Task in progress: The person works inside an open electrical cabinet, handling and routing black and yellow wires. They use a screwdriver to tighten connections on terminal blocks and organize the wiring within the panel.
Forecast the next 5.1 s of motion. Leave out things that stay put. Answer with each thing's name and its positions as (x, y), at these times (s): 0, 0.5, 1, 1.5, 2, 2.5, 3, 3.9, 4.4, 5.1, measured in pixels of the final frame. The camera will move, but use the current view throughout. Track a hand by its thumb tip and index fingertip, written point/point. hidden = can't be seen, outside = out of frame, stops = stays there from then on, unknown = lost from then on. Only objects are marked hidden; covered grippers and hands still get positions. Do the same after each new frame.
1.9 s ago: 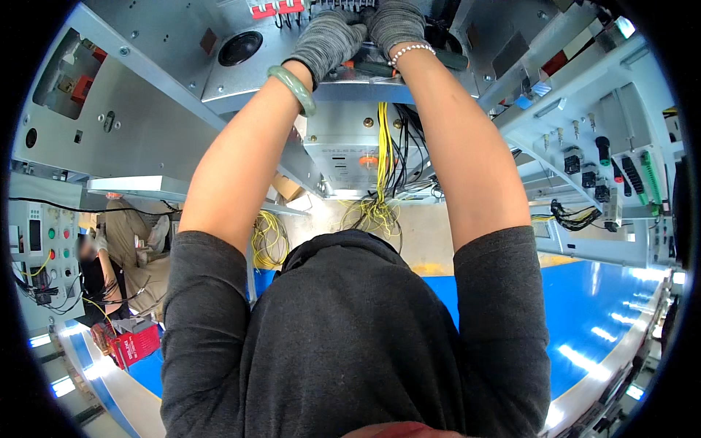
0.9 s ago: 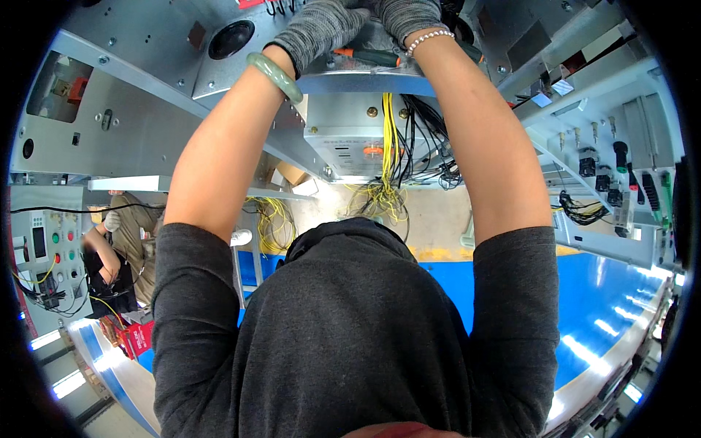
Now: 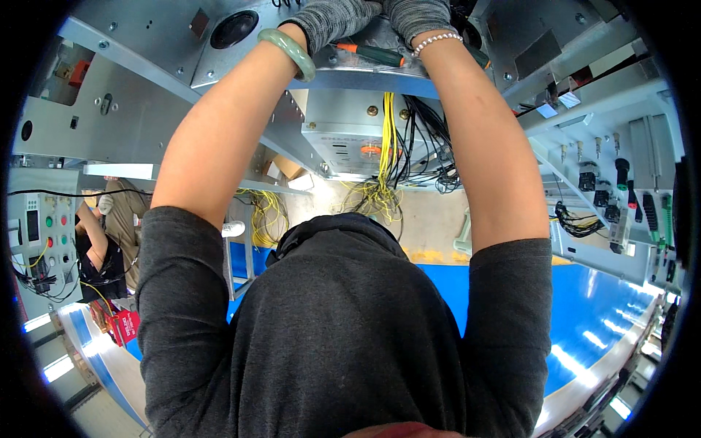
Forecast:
short screwdriver with green and orange handle: (368, 53) (368, 53) (368, 53) (368, 53) (368, 53) (368, 53) (382, 46) (334, 23) stops
long screwdriver with green and orange handle: (474, 55) (474, 55) (474, 55) (474, 55) (474, 55) (447, 42) (418, 30) (403, 31) stops
small white terminal block piece: hidden hidden hidden hidden hidden hidden hidden (384, 39) (384, 39) outside
left hand: (372, 8)/(361, 1) (380, 12)/(373, 13) outside/(358, 3) outside outside/(352, 0) (367, 67)/(365, 26) (377, 58)/(371, 32) (334, 31)/(330, 12) (326, 25)/(327, 3) (276, 26)/(279, 1)
right hand: outside outside outside outside outside outside (419, 63)/(427, 27) (415, 48)/(418, 31) (416, 37)/(419, 27) outside

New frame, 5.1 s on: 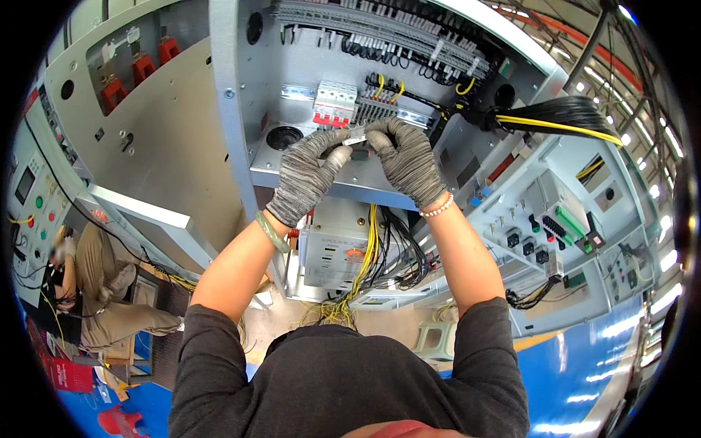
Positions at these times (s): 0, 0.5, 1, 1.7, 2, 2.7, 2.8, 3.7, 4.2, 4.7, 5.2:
small white terminal block piece: (355, 137) (319, 123) (321, 57) (307, 19) (295, 2) hidden hidden hidden hidden hidden hidden
left hand: (346, 150)/(347, 135) (314, 137)/(314, 129) (264, 124)/(241, 98) (266, 98)/(229, 75) stops
right hand: (371, 136)/(371, 133) (321, 144)/(322, 105) (315, 85)/(324, 46) (302, 41)/(316, 5) (292, 21)/outside (283, 6)/outside (287, 8)/outside (288, 7)/outside (280, 8)/outside (277, 13)/outside (284, 22)/(282, 3)

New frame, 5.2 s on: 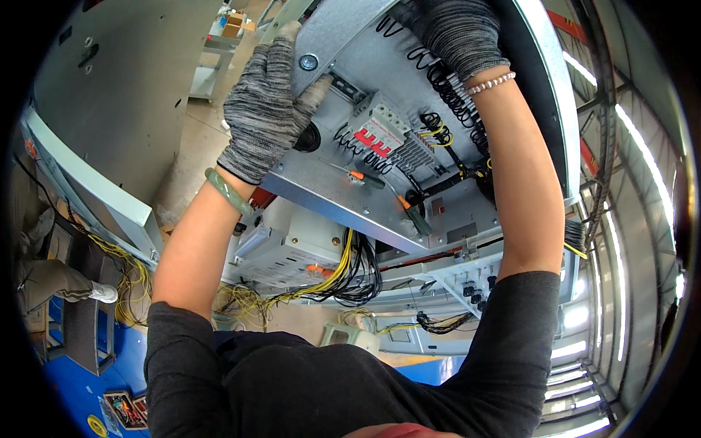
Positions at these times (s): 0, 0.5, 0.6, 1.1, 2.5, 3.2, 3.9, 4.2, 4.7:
long screwdriver with green and orange handle: (409, 208) (409, 208) (409, 208) (409, 208) (486, 190) hidden hidden hidden hidden
left hand: (328, 82)/(293, 27) (328, 83)/(293, 26) (329, 83)/(295, 26) (336, 87)/(329, 25) (382, 54)/(403, 14) (398, 60)/(413, 23) (395, 57)/(410, 23) (400, 60)/(412, 26) (396, 59)/(408, 32)
right hand: (400, 10)/outside (409, 12)/outside (411, 12)/outside (440, 175)/(456, 147) (488, 214)/(496, 190) outside outside outside (493, 22)/(493, 8)

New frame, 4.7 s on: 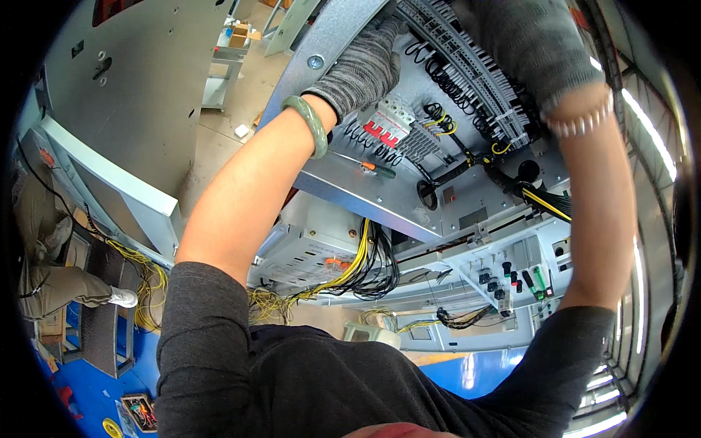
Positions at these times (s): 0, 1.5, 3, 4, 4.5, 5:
long screwdriver with green and orange handle: hidden (365, 26) (359, 152) (401, 256) (457, 220) (498, 168)
left hand: (392, 50)/(400, 25) (363, 29)/outside (350, 23)/outside (374, 30)/outside (365, 15)/outside (353, 16)/outside
right hand: (470, 5)/outside (359, 25)/(324, 42) (369, 131)/(334, 161) (407, 243)/(377, 256) (446, 219)/(435, 208) (487, 162)/(476, 155)

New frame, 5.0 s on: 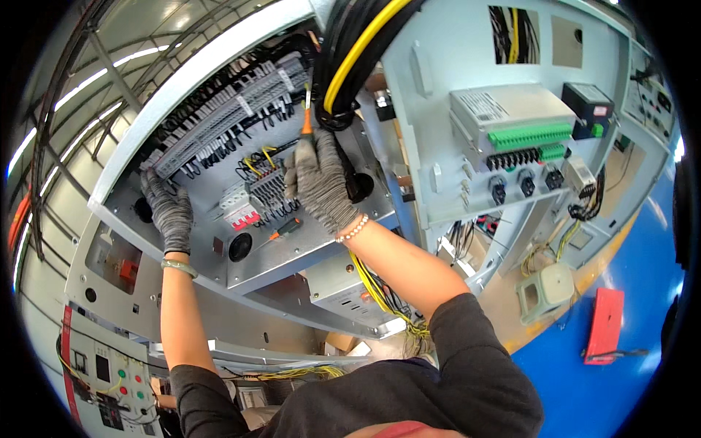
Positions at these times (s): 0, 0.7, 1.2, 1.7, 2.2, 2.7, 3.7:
short screwdriver with green and orange handle: (283, 230) (283, 230) (283, 230) (283, 230) (283, 230) (283, 230) (307, 330)
long screwdriver with green and orange handle: (308, 131) (331, 154) (339, 161) (345, 158) (341, 178) (349, 225) (308, 329)
left hand: (178, 189)/(149, 167) (267, 136)/(251, 97) (301, 86)/(287, 58) (229, 149)/(211, 116) (232, 159)/(217, 126) (265, 280)/(258, 267) (287, 313)/(307, 298)
right hand: (299, 141)/(297, 143) (325, 165)/(330, 152) (338, 176)/(340, 154) (343, 174)/(344, 162) (339, 196)/(343, 183) (350, 238)/(348, 218) (310, 336)/(293, 315)

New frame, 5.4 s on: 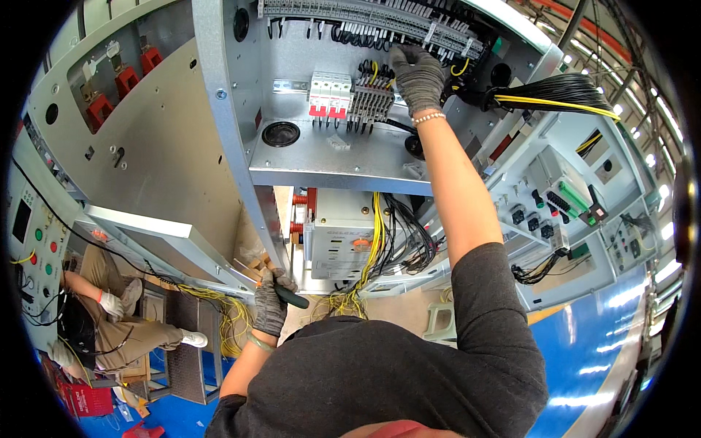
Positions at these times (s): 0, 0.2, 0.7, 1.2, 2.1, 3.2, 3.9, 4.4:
long screwdriver with green and orange handle: (278, 290) (278, 290) (276, 293) (277, 301) (267, 311) (251, 358) (255, 347) (254, 372)
clear plastic scrap: (414, 170) (414, 170) (414, 170) (414, 170) (414, 170) (414, 170) (370, 135) hidden
left hand: (263, 267)/(280, 270) (264, 268)/(281, 271) (263, 270)/(279, 274) (262, 275)/(276, 280) (251, 289)/(265, 291) (264, 364)/(260, 360) (264, 340)/(263, 343) (261, 361)/(262, 366)
right hand: (394, 50)/(404, 50) (386, 46)/(393, 48) (383, 39)/(389, 43) (377, 79)/(383, 71) (322, 26)/(320, 31) (339, 267)/(337, 252) (370, 144)/(371, 132) (339, 140)/(344, 132)

